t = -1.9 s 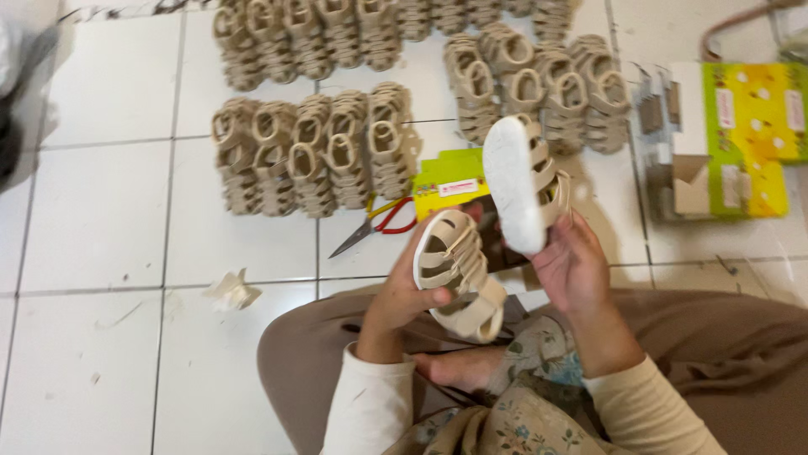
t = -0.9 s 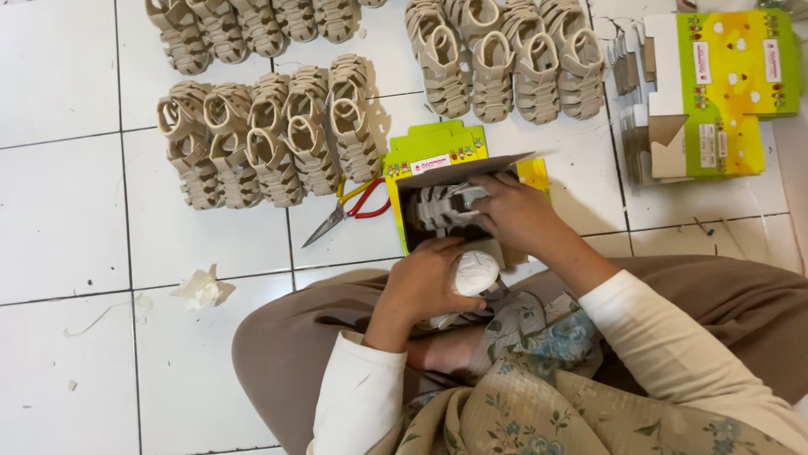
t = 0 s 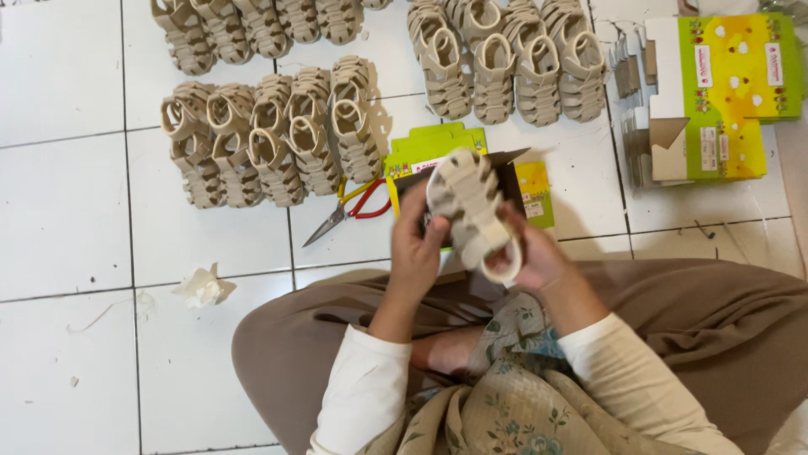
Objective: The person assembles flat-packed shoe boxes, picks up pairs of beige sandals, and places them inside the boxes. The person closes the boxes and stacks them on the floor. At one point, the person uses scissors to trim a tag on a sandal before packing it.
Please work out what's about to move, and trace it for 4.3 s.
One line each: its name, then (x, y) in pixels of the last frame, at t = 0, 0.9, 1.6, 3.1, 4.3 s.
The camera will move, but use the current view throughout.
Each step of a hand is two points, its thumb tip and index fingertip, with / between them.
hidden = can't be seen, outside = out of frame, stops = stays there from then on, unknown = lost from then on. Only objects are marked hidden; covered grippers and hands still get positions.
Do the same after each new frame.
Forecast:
beige sandal: (473, 212) (459, 222) (464, 222) hidden hidden
green and yellow shoe box: (461, 209) (463, 214) (469, 209) (474, 207) (89, 309)
left hand: (434, 220)/(434, 191) (442, 244)/(425, 180) (403, 239)/(393, 206) (477, 246)/(465, 198) (115, 277)/(99, 320)
right hand: (508, 199)/(461, 206) (489, 235)/(468, 213) (526, 207)/(526, 188) (484, 247)/(468, 197) (523, 193)/(525, 178)

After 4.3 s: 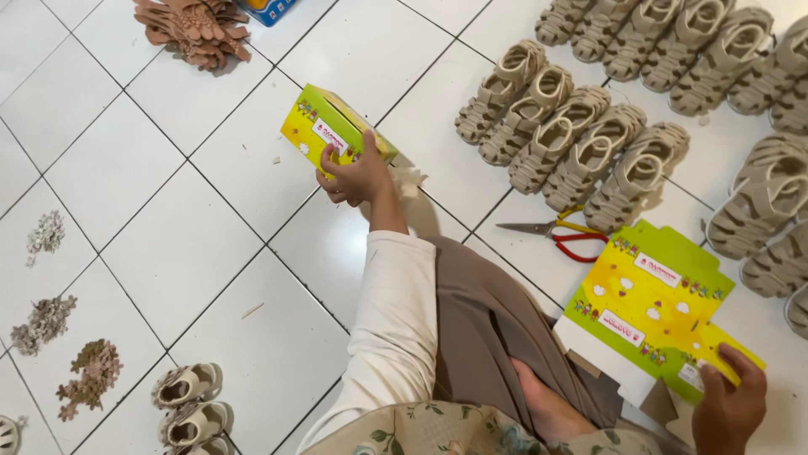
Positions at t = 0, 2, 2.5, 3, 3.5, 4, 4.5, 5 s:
green and yellow shoe box: (335, 136) (384, 92) (384, 92) (384, 92) (384, 92) (336, 136) (302, 172) (257, 210)
left hand: (368, 133)/(332, 149) (386, 208)/(389, 174) (244, 136)/(220, 120) (284, 114)/(260, 104) (331, 163)/(314, 145) (301, 165)/(286, 149) (328, 204)/(338, 171) (285, 250)/(276, 221)

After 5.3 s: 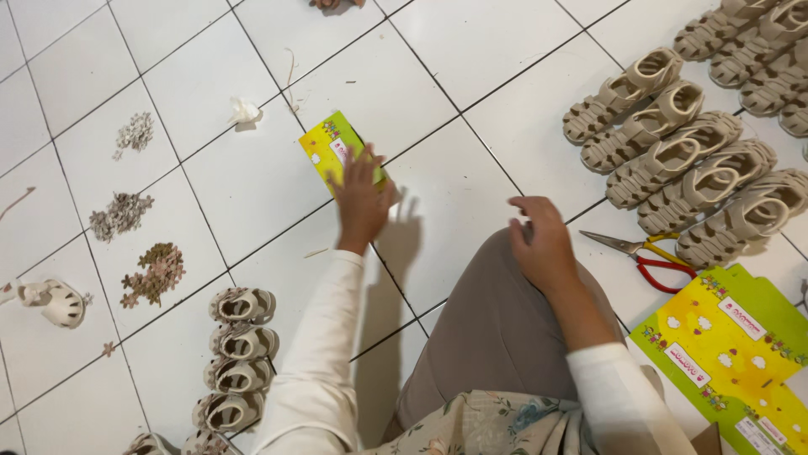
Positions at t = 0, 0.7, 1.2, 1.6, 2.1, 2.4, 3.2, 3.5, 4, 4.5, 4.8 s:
green and yellow shoe box: (722, 356) (676, 354) (682, 358) (747, 354) outside outside (760, 400) (761, 393) (795, 407) outside (778, 408)
left hand: (397, 186)/(390, 160) (643, 329)/(636, 315) (656, 323)/(660, 298) (683, 359)/(719, 318) (737, 397)/(756, 311) (724, 404)/(745, 334) (714, 391)/(701, 417) (693, 396)/(719, 304) (726, 379)/(772, 311) (711, 359)/(769, 327) (727, 370)/(721, 320)
right hand: (516, 222)/(514, 204) (746, 445)/(755, 453) (743, 440)/(744, 444) outside outside outside outside (766, 356)/(766, 342) outside (785, 430)/outside (750, 403)/outside

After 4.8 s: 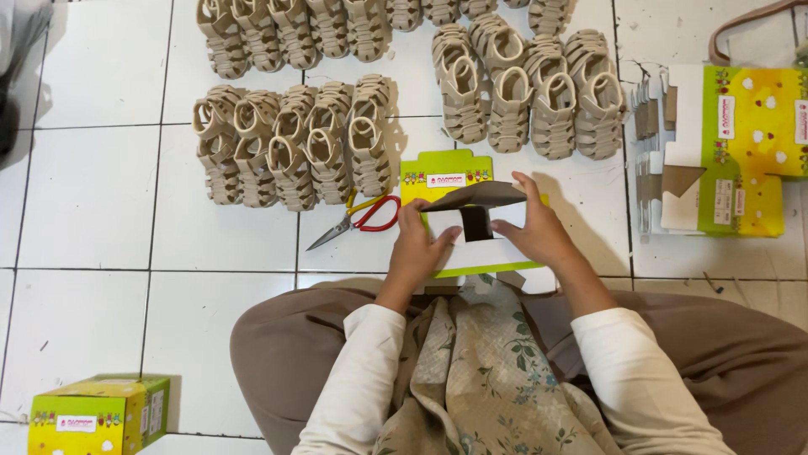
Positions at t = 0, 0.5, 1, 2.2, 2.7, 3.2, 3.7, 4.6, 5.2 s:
green and yellow shoe box: (477, 231) (479, 244) (458, 224) (447, 197) (445, 220) stops
beige sandal: (463, 104) (463, 104) (463, 104) (442, 92) (415, 75) (294, 290) (277, 211) (348, 245) (347, 241)
beige sandal: (452, 48) (452, 48) (452, 48) (453, 48) (410, 25) (246, 207) (290, 206) (353, 205) hidden
left hand: (454, 229)/(424, 203) (455, 246)/(430, 215) (436, 234)/(424, 208) (463, 237)/(447, 191) (399, 203)/(396, 197) (207, 231)/(227, 187) (314, 200)/(358, 167) (320, 202)/(328, 192) (334, 206)/(397, 185)
right hand: (492, 225)/(514, 178) (506, 239)/(506, 212) (510, 238)/(519, 213) (459, 121)/(479, 90) (445, 91)/(453, 74) (385, 271)/(378, 264) (351, 249)/(375, 233) (411, 265)/(426, 254) (413, 280)/(418, 269)

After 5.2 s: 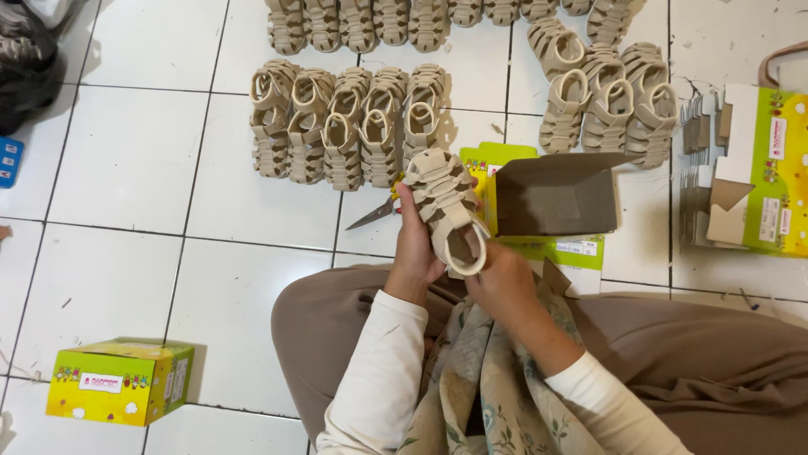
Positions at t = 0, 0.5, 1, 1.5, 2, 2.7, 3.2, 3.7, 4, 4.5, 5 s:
green and yellow shoe box: (553, 196) (553, 196) (534, 203) (547, 206) (545, 209) (536, 211) (539, 215) (544, 214) (538, 218) (537, 217) (531, 219)
beige sandal: (446, 209) (443, 201) (583, 183) (527, 211) (519, 214) (542, 205) stops
beige sandal: hidden hidden (430, 228) (430, 228) (430, 228) (432, 203) (573, 195) (541, 228) (535, 234) stops
left hand: (396, 185)/(459, 172) (394, 188)/(447, 166) (517, 231)/(509, 184) (508, 246)/(502, 177) (507, 246)/(502, 180) (441, 219)/(414, 172) (491, 211)/(493, 189) (492, 244)/(501, 182) (498, 234)/(494, 186) (480, 218)/(473, 183) (487, 248)/(491, 221)
right hand: (463, 268)/(468, 258) (500, 272)/(511, 251) (634, 205)/(602, 193) (560, 226)/(551, 213) (535, 223)/(538, 219) (570, 237)/(561, 228) (591, 235)/(597, 187) (571, 256)/(562, 219) (569, 253)/(553, 224) (594, 236)/(600, 213) (568, 263)/(573, 228)

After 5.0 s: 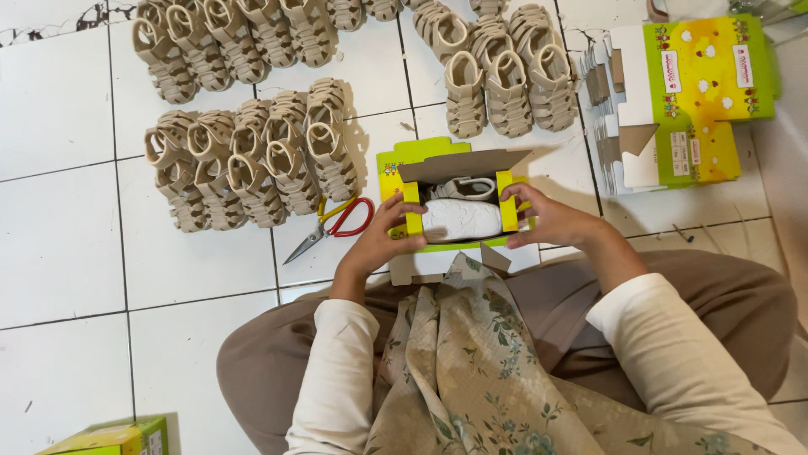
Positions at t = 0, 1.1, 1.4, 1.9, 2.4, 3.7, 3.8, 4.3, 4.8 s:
green and yellow shoe box: (460, 205) (457, 207) (460, 212) (441, 211) (154, 307) (79, 397) (75, 400) (73, 400) (75, 407)
left hand: (421, 245)/(420, 217) (465, 241)/(456, 187) (465, 257)/(453, 198) (451, 238)/(433, 179) (230, 291)/(150, 288) (139, 376)/(80, 402) (138, 377)/(74, 404) (138, 376)/(75, 405) (408, 226)/(383, 217)
right hand: (506, 238)/(504, 202) (478, 239)/(459, 190) (479, 246)/(462, 195) (483, 231)/(482, 184) (541, 181)/(543, 168) (525, 193)/(522, 185) (521, 193)/(519, 186) (516, 195)/(514, 190) (526, 208)/(541, 190)

